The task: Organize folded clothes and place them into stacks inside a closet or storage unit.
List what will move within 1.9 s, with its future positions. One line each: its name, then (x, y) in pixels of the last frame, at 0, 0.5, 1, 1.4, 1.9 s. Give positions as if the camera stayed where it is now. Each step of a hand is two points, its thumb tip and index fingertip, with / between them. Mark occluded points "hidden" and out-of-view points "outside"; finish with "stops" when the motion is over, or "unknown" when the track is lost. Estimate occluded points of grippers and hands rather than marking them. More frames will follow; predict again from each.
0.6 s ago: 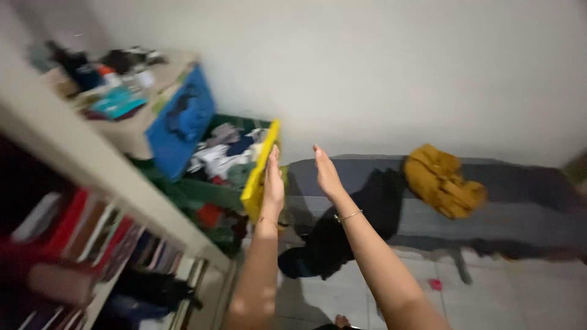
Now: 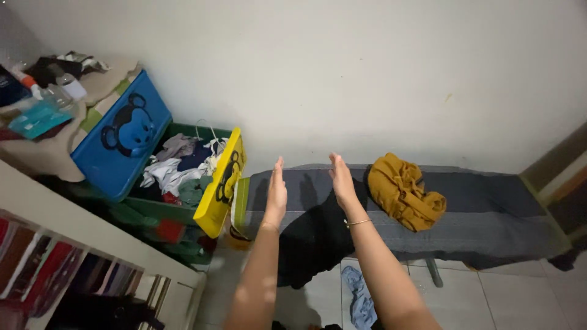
black garment: (316, 240) (327, 224) (325, 233) (318, 192) (334, 167)
left hand: (275, 166)/(280, 157) (296, 170)/(300, 169) (340, 211)/(346, 216) (349, 197)/(362, 202) (340, 190)/(331, 196)
right hand: (340, 157)/(331, 153) (349, 197)/(368, 200) (337, 197)/(340, 203) (338, 140)/(332, 147) (408, 119)/(397, 117)

